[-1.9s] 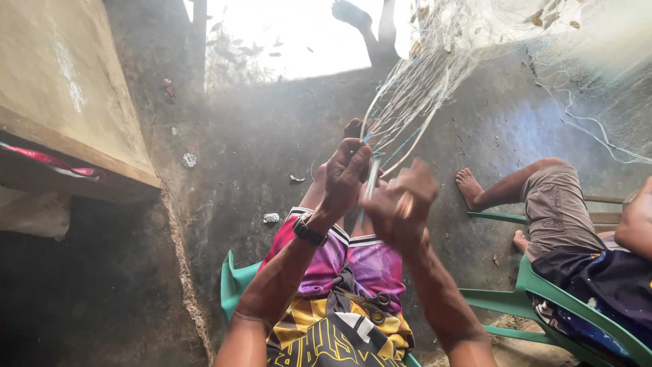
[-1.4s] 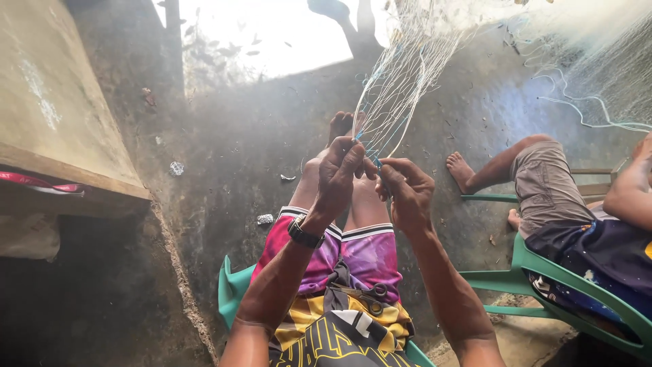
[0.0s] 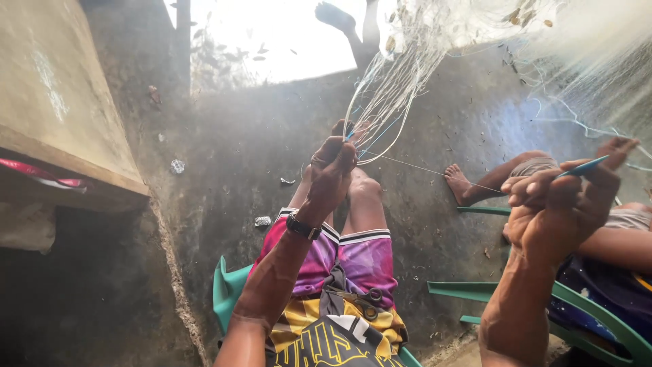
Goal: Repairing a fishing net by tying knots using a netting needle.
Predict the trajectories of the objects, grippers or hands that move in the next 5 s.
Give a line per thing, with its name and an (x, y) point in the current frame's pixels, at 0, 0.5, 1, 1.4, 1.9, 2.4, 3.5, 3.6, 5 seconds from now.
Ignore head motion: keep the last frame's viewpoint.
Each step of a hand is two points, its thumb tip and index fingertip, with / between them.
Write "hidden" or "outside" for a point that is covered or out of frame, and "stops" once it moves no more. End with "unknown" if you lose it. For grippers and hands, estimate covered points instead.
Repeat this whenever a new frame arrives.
blue netting needle: (579, 169) (501, 223) (509, 210) (487, 203) (451, 134) (420, 132) (408, 137) (413, 146) (425, 161)
white fishing net: (392, 92) (399, 70) (417, 91) (405, 83) (414, 90) (397, 96) (419, 73) (418, 85) (443, 102)
left hand: (353, 145)/(346, 156) (354, 110)/(345, 114) (370, 110)/(371, 110) (377, 117)/(373, 113) (396, 144)/(380, 132) (371, 141)/(356, 132) (391, 146)/(382, 143) (393, 144)/(384, 145) (410, 164)/(391, 158)
right hand: (556, 165)/(572, 167) (503, 232)/(496, 218) (518, 211)/(512, 200) (491, 207)/(487, 198) (462, 139)/(454, 130) (435, 122)/(441, 135) (398, 145)/(390, 132) (401, 149)/(396, 143) (428, 165)/(431, 155)

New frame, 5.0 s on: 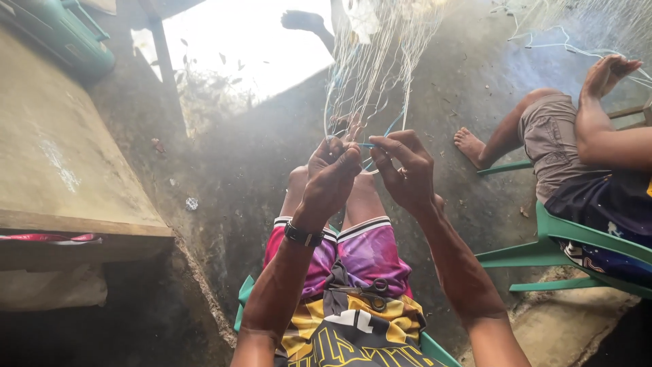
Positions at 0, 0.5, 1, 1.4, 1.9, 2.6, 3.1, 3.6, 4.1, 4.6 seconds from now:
blue netting needle: (369, 146) (398, 155) (443, 173) (405, 214) (393, 221) (385, 227) (371, 213) (393, 132) (443, 127) (395, 123)
white fishing net: (372, 82) (375, 80) (380, 85) (391, 103) (396, 107) (397, 99) (388, 79) (386, 72) (377, 73) (389, 72)
left hand: (359, 151)/(339, 151) (371, 155)/(352, 154) (365, 139)/(362, 140) (371, 155)/(366, 152) (377, 158)/(376, 156) (391, 174)/(377, 160) (388, 152)/(378, 143) (372, 126)/(373, 124) (363, 121)/(364, 122) (370, 124)/(370, 124)
right hand: (374, 149)/(372, 139) (402, 157)/(397, 132) (435, 182)/(434, 173) (396, 212)/(397, 206) (387, 217)/(385, 211) (381, 227)/(378, 217) (367, 223)/(365, 195) (392, 134)/(398, 119) (444, 134)/(424, 122) (399, 124)/(398, 123)

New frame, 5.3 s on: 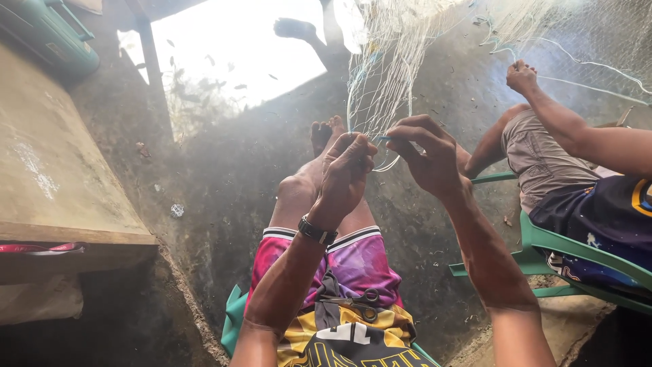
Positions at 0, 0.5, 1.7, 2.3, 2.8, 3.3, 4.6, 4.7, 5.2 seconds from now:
blue netting needle: (388, 139) (475, 165) (443, 188) (381, 180) (371, 162) (376, 169) (420, 177) (416, 181) (423, 200)
white fishing net: (382, 84) (378, 89) (350, 100) (340, 104) (347, 102) (350, 102) (394, 106) (404, 106) (406, 98)
left hand: (363, 138)/(364, 138) (375, 144)/(365, 135) (321, 151)/(326, 138) (314, 152)/(316, 140) (323, 153)/(324, 139) (324, 153)/(326, 139) (367, 158)/(373, 149) (382, 160)/(378, 150) (396, 168)/(378, 165)
right hand: (388, 141)/(385, 131) (458, 171)/(451, 173) (427, 196)/(415, 175) (367, 179)/(368, 164) (377, 165)/(381, 160) (384, 173)/(385, 166) (425, 184)/(423, 167) (425, 192)/(423, 174) (436, 208)/(430, 197)

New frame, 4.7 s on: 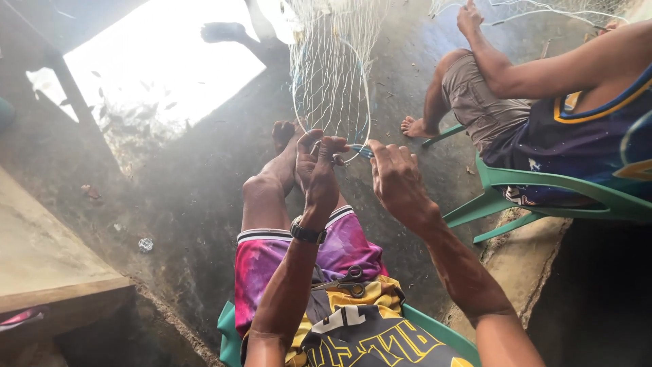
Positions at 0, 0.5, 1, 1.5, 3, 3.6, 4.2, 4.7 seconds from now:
blue netting needle: (365, 151) (371, 167) (357, 157) (343, 144) (377, 186) (387, 127) (377, 74) (365, 59)
white fishing net: (332, 82) (330, 72) (321, 90) (312, 86) (275, 88) (277, 91) (268, 90) (272, 94)
left hand: (325, 139)/(320, 130) (340, 143)/(322, 144) (333, 134)/(321, 139) (323, 138)/(313, 145) (259, 144)/(271, 140) (260, 138)/(268, 138) (286, 146)/(272, 142) (284, 153)/(273, 152)
right hand: (375, 159)/(369, 143) (385, 171)/(377, 162) (368, 164)/(361, 155) (354, 150)/(347, 142) (376, 193)/(368, 187) (393, 128)/(382, 116) (386, 61)/(374, 55) (369, 45)/(360, 47)

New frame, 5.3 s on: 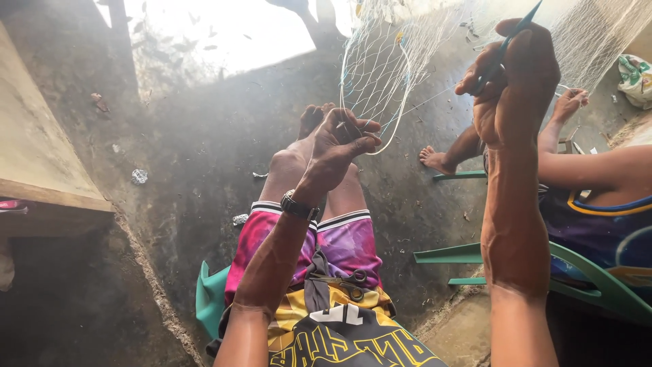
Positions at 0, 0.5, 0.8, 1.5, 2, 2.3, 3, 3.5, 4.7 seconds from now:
blue netting needle: (502, 53) (493, 59) (484, 54) (388, 118) (384, 129) (432, 213) (389, 238) (383, 252) (388, 266)
white fishing net: (379, 71) (372, 71) (378, 68) (375, 68) (392, 66) (374, 76) (364, 80) (372, 75) (352, 87)
left hand: (375, 142)/(357, 125) (368, 131)/(352, 124) (376, 129)/(359, 124) (368, 127)/(349, 115) (383, 140)/(367, 127) (363, 132)/(346, 124) (337, 122)/(320, 124) (341, 131)/(331, 126) (327, 145)/(324, 141)
right hand: (521, 32)/(501, 34) (506, 44)/(490, 45) (491, 37)/(481, 39) (392, 116)/(389, 114) (381, 136)/(390, 109) (428, 216)/(423, 207) (371, 235)/(368, 217) (367, 244)/(361, 233) (359, 257)/(354, 250)

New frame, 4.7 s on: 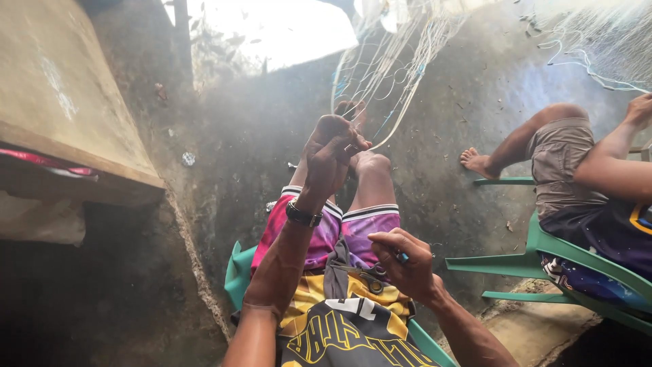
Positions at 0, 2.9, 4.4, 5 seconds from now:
blue netting needle: (401, 256) hidden (363, 258) (411, 144)
white fishing net: (377, 73) (400, 61) (396, 63) (390, 71)
left hand: (349, 132)/(346, 127) (374, 131)/(378, 129) (385, 136)/(369, 122) (357, 118)/(365, 125)
right hand: (373, 244)/(368, 236) (626, 75)/(609, 70) (350, 243)/(349, 233) (415, 150)/(414, 145)

